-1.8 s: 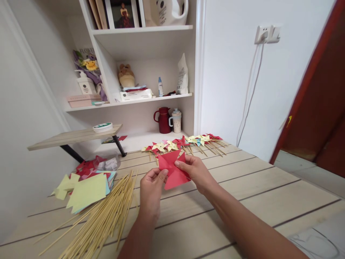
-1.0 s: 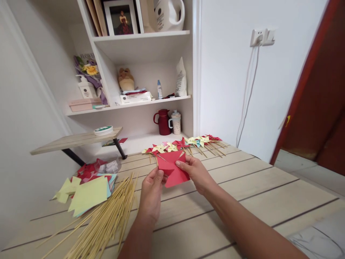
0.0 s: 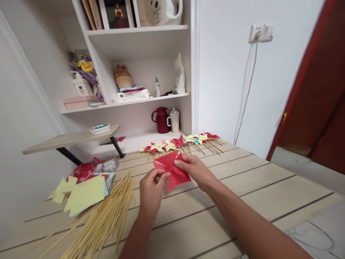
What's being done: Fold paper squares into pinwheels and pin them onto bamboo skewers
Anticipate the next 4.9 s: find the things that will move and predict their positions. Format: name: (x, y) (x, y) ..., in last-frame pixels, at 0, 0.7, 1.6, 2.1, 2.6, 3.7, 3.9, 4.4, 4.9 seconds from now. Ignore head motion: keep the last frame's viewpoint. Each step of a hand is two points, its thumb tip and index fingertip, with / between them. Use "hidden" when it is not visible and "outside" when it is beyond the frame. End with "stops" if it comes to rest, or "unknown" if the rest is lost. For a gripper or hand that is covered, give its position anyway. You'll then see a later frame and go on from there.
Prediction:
left hand: (168, 173)/(167, 178) (166, 170)/(153, 159) (165, 169)/(165, 169) (165, 169)/(167, 168) (141, 165)/(163, 165) (161, 168)/(163, 163) (153, 165)/(162, 161) (161, 168)/(162, 164) (157, 166)/(159, 160)
right hand: (173, 162)/(173, 167) (171, 163)/(171, 163) (171, 160)/(167, 166) (169, 164)/(169, 166) (171, 161)/(171, 162) (166, 166)/(166, 167) stops

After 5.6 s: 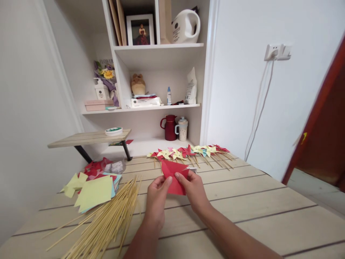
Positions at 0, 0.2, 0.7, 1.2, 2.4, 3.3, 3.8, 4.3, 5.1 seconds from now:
red paper square for a pinwheel: (175, 177) (175, 176) (169, 180) (164, 178) (166, 180) (170, 176) (171, 177) (172, 176) (177, 177)
left hand: (173, 177)/(172, 174) (172, 176)/(171, 175) (169, 176)/(168, 174) (164, 175)/(163, 173) (166, 175)/(166, 171) (171, 177)/(171, 175) (173, 178)/(172, 175) (170, 178)/(171, 179) (173, 177)/(158, 163)
right hand: (176, 173)/(174, 175) (175, 173)/(174, 174) (177, 173)/(174, 168) (171, 187)/(169, 168) (173, 185)/(171, 180) (173, 183)/(177, 189) (174, 183)/(178, 188) (179, 175)/(179, 169) (176, 178)/(174, 178)

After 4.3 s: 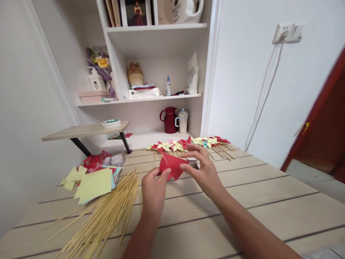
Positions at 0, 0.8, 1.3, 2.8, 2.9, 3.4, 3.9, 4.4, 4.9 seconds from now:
red paper square for a pinwheel: (172, 166) (177, 167) (180, 165) (166, 171) stops
left hand: (171, 168)/(171, 169) (173, 167)/(157, 154) (177, 169)/(171, 163) (166, 167)/(167, 167) (165, 167)/(166, 167) (168, 168)/(167, 170) (171, 169)/(172, 168) stops
right hand: (179, 165)/(180, 159) (177, 168)/(175, 168) (178, 165)/(176, 164) (179, 171)/(175, 168) (177, 174)/(174, 170) (178, 173)/(174, 170) (175, 175)/(176, 179) (176, 172)/(179, 176) (176, 171)/(179, 175)

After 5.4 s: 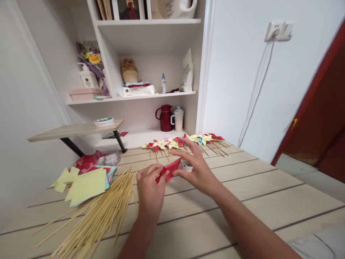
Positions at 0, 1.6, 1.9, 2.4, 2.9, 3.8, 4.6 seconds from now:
right hand: (173, 169)/(170, 155) (172, 166)/(172, 166) (172, 167)/(172, 167) (171, 169)/(172, 169) (172, 163)/(172, 163) (179, 170)/(174, 170) (172, 175)/(176, 177)

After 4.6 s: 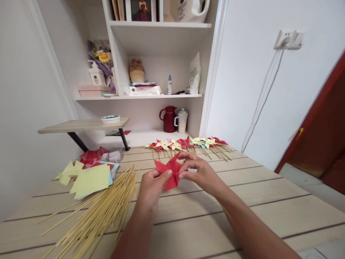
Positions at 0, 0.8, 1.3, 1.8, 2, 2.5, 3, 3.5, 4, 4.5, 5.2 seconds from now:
left hand: (174, 170)/(173, 172) (171, 169)/(170, 170) (173, 171)/(172, 171) (174, 172)/(173, 171) (172, 170)/(172, 171) (171, 167)/(170, 166) (175, 168)/(174, 168) (175, 169)/(173, 169) (169, 175)/(164, 160) (175, 177)/(169, 170) (174, 175)/(177, 173)
right hand: (177, 175)/(180, 178) (175, 172)/(177, 175) (174, 173)/(178, 175) (173, 173)/(178, 176) (180, 161)/(180, 158) (175, 171)/(172, 167) (174, 170)/(172, 170) (174, 171)/(175, 172) (179, 171)/(182, 174) (177, 175)/(177, 179) (175, 173)/(177, 176)

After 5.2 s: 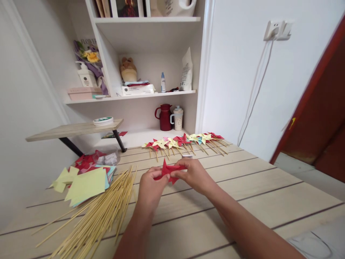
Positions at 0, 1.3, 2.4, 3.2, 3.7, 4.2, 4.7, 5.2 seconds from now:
red paper square for a pinwheel: (169, 172) (156, 163) (160, 166) stops
left hand: (170, 174)/(173, 172) (159, 166)/(157, 166) (162, 169)/(162, 170) (162, 169)/(161, 168) (162, 169)/(161, 169) (162, 169)/(161, 170) (162, 169)/(161, 170) (161, 169)/(159, 169)
right hand: (171, 172)/(174, 175) (190, 157)/(192, 161) (189, 162)/(188, 165) (190, 159)/(191, 161) (191, 160)/(191, 162) (191, 157)/(193, 161) (192, 158)/(191, 161) (190, 155)/(190, 157)

